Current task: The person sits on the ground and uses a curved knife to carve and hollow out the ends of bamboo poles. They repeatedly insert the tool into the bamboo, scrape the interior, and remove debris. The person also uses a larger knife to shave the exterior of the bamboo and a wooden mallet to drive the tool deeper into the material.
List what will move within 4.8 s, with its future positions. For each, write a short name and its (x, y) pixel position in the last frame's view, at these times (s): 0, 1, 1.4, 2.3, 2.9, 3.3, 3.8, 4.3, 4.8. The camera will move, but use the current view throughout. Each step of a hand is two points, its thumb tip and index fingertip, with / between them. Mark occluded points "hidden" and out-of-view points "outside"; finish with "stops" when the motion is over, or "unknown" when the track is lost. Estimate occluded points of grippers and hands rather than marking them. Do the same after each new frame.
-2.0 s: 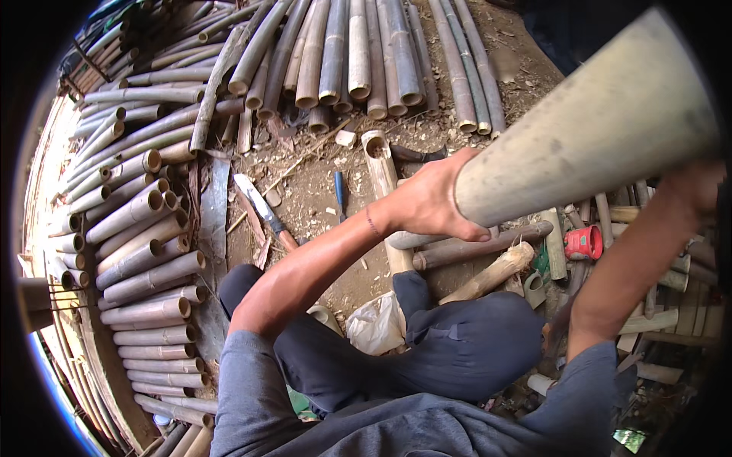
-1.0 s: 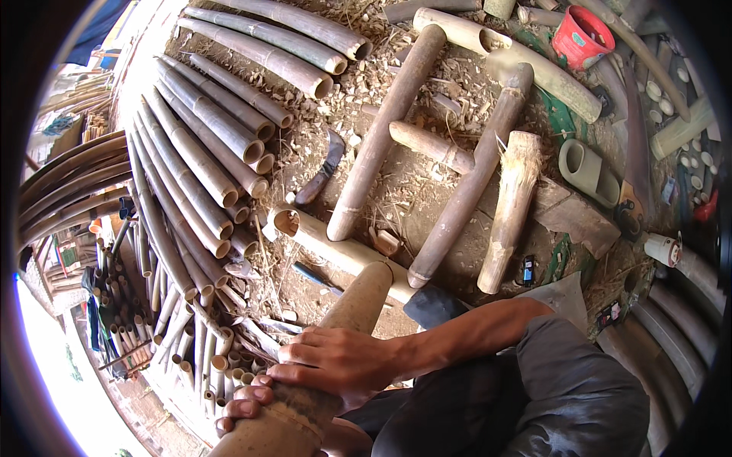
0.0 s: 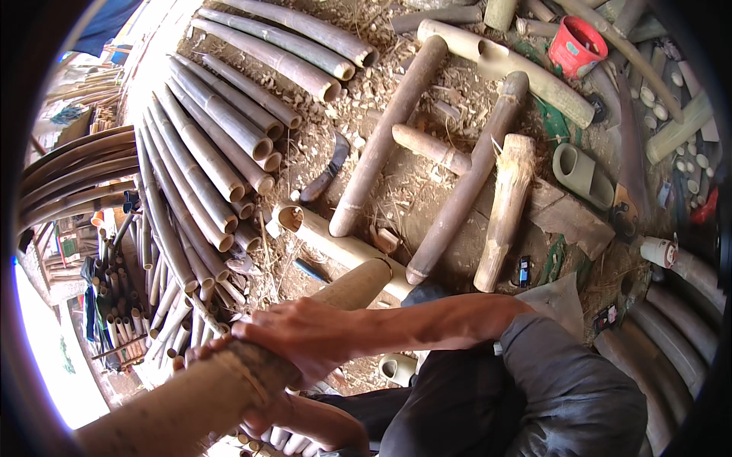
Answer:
long pale bamboo pole: (234, 383) (303, 93) (317, 80) (313, 113) stops
curved knife with dark handle: (328, 171) (328, 171) (328, 171) (327, 174) (387, 310) (363, 302) (355, 296) (353, 290) (359, 284)
left hand: (250, 424)/(181, 359) (445, 190)/(441, 183) (405, 189)/(389, 174) (380, 313)/(371, 304) (396, 341)/(387, 331) (358, 333)/(349, 322) (345, 323)/(336, 316) (337, 314)/(331, 310) (352, 299)/(349, 298)
right hand: (290, 377)/(238, 331) (531, 329)/(555, 293) (481, 224)/(503, 182) (327, 162)/(352, 139) (376, 300)/(389, 313) (359, 287)/(361, 301) (356, 278)/(354, 290) (357, 274)/(352, 286) (377, 269)/(369, 281)

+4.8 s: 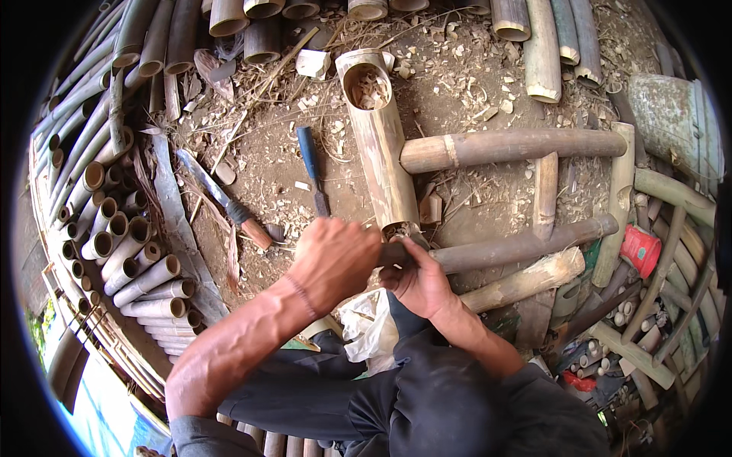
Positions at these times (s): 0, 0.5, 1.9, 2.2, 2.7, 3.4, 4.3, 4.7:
curved knife with dark handle: (389, 251) (420, 284) (418, 284) (427, 280) (441, 273) (399, 298) (404, 289) (393, 282)
left hand: (366, 262)/(361, 254) (428, 325)/(411, 308) (419, 322)/(402, 311) (435, 319)/(417, 303) (430, 256)/(453, 249) (399, 277)/(411, 277) (401, 270)/(393, 292) (397, 264)/(382, 278)
right hand: (412, 242)/(393, 248) (413, 265)/(421, 278) (415, 266)/(415, 276) (421, 270)/(423, 272) (461, 289)/(456, 263) (409, 320)/(408, 292) (403, 307)/(411, 291) (388, 301)/(398, 279)

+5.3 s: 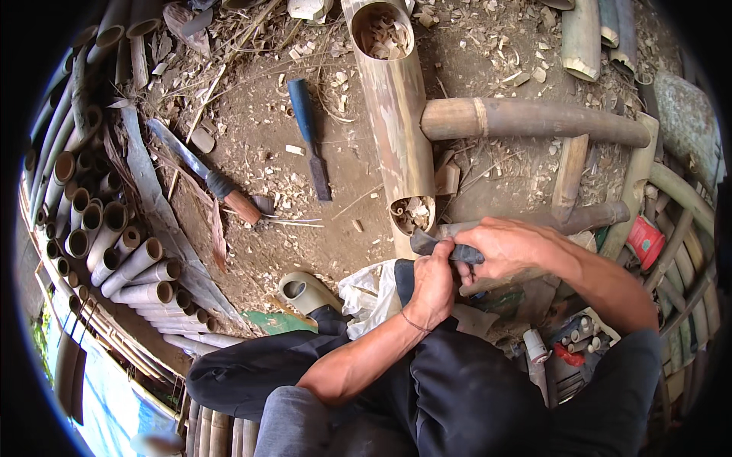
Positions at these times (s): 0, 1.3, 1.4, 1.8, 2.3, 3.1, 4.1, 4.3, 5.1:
curved knife with dark handle: (457, 251) (458, 218) (454, 218) (458, 184) (464, 244) (460, 258) (449, 249) (493, 247) (463, 194)
left hand: (449, 237)/(466, 255) (456, 209)/(468, 225) (448, 207)/(465, 220) (400, 206)/(421, 190) (430, 254)/(422, 249) (418, 239)/(398, 213) (422, 242)/(381, 225) (492, 315)/(466, 286) (416, 196)/(401, 195)
right hand: (476, 274)/(467, 262) (471, 233)/(473, 217) (467, 231)/(470, 215) (445, 223)/(440, 215) (452, 249)/(456, 230) (433, 250)/(437, 246) (445, 230)/(445, 224) (512, 228)/(490, 222) (446, 179)/(452, 182)

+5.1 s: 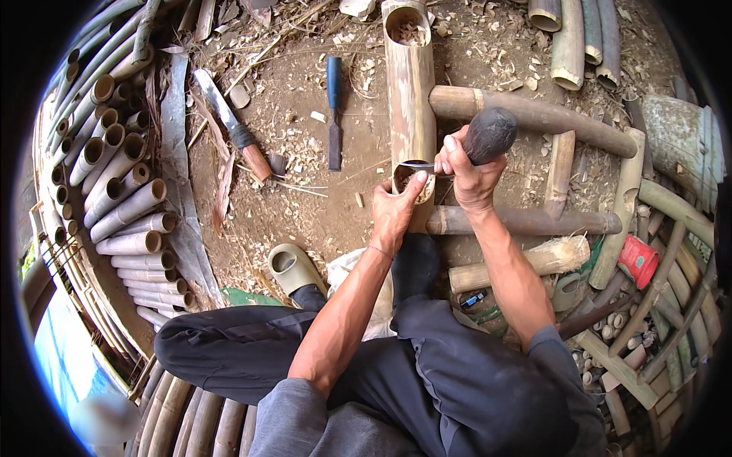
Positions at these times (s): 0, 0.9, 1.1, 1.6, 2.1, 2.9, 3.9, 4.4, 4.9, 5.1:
curved knife with dark handle: (461, 154) (478, 169) (480, 170) (498, 170) (499, 169) (434, 272) (445, 248) (501, 162) (473, 222) (475, 227)
left hand: (419, 176)/(405, 184) (435, 208)/(408, 186) (434, 205)/(414, 186) (434, 204)/(414, 184) (435, 206)/(412, 180) (426, 214)/(407, 185) (440, 201)/(395, 193) (438, 208)/(407, 179) (419, 190)/(418, 177) (448, 281)/(433, 245)
right hand: (447, 139)/(452, 143) (457, 167)/(466, 162) (461, 164)/(469, 157) (492, 157)/(497, 157) (501, 151)/(500, 157) (416, 283)/(419, 274) (434, 266)/(435, 258) (489, 145)/(496, 146) (461, 215)/(477, 211) (471, 238)/(468, 213)

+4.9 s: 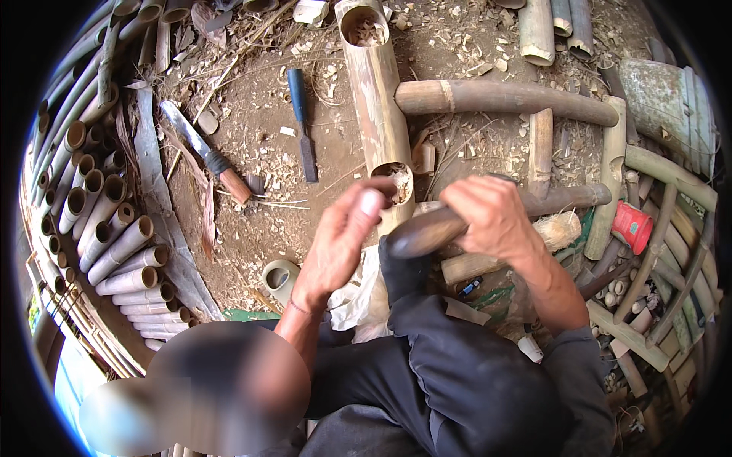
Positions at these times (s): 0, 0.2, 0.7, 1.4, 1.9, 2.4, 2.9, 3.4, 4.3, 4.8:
curved knife with dark handle: (453, 219) (455, 224) (368, 247) (413, 241) (362, 250) (378, 255) (413, 239) (408, 236) (362, 186) (392, 151)
left hand: (390, 202)/(390, 183) (436, 282)/(416, 248) (325, 267)/(323, 238) (424, 285)/(405, 272) (317, 271)/(321, 248) (341, 286)/(340, 261) (423, 283)/(406, 265) (414, 289)/(401, 268) (323, 181)/(325, 178) (377, 143)/(370, 142)
right hand: (441, 214)/(455, 208) (453, 237)/(445, 214) (387, 221)/(364, 229) (408, 212)/(411, 236) (375, 224)/(356, 233) (383, 230)/(368, 240) (409, 213)/(407, 237) (405, 222)/(404, 232) (386, 176)/(361, 175) (411, 168)/(392, 156)

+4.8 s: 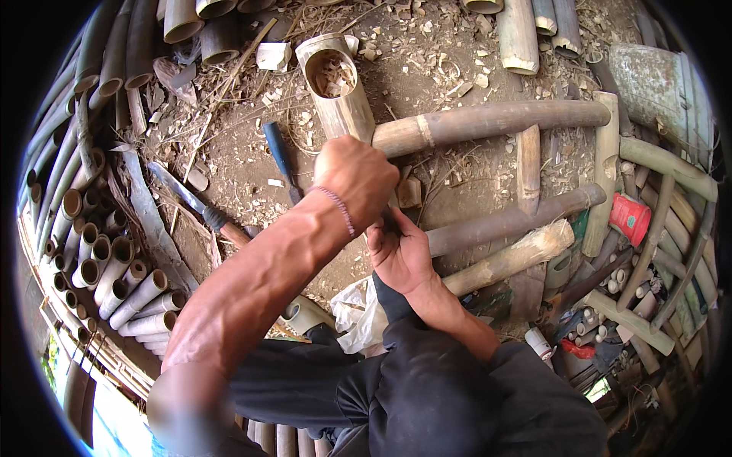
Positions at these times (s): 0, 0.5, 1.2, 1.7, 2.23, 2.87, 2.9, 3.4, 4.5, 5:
curved knife with dark handle: (377, 206) (399, 283) (409, 156) (457, 288) (457, 288) (457, 288) (457, 288) (457, 288) hidden hidden
blue-handled chisel: (282, 168) (282, 168) (265, 186) (304, 251) (327, 240) hidden hidden hidden (351, 271) (359, 261)
wooden log mallet: (509, 259) (509, 259) (509, 259) (509, 251) (585, 388) (392, 399) (390, 385) (318, 439) (447, 447) (420, 454)
left hand: (363, 194)/(356, 195) (391, 319)/(366, 309) (258, 161)/(258, 167) (278, 240)/(274, 234) (306, 229)/(302, 222) (344, 222)/(331, 204) (351, 218)/(337, 198) (366, 209)/(352, 196) (361, 261)/(353, 256) (368, 250)/(363, 246)
right hand: (399, 207)/(380, 201) (401, 277)/(397, 262) (489, 107)/(504, 76) (490, 241)/(499, 249) (547, 360)/(592, 293) (432, 312)/(335, 358) (427, 303)/(333, 340) (421, 352)/(366, 424) (452, 383)/(537, 312) (445, 380)/(510, 348)

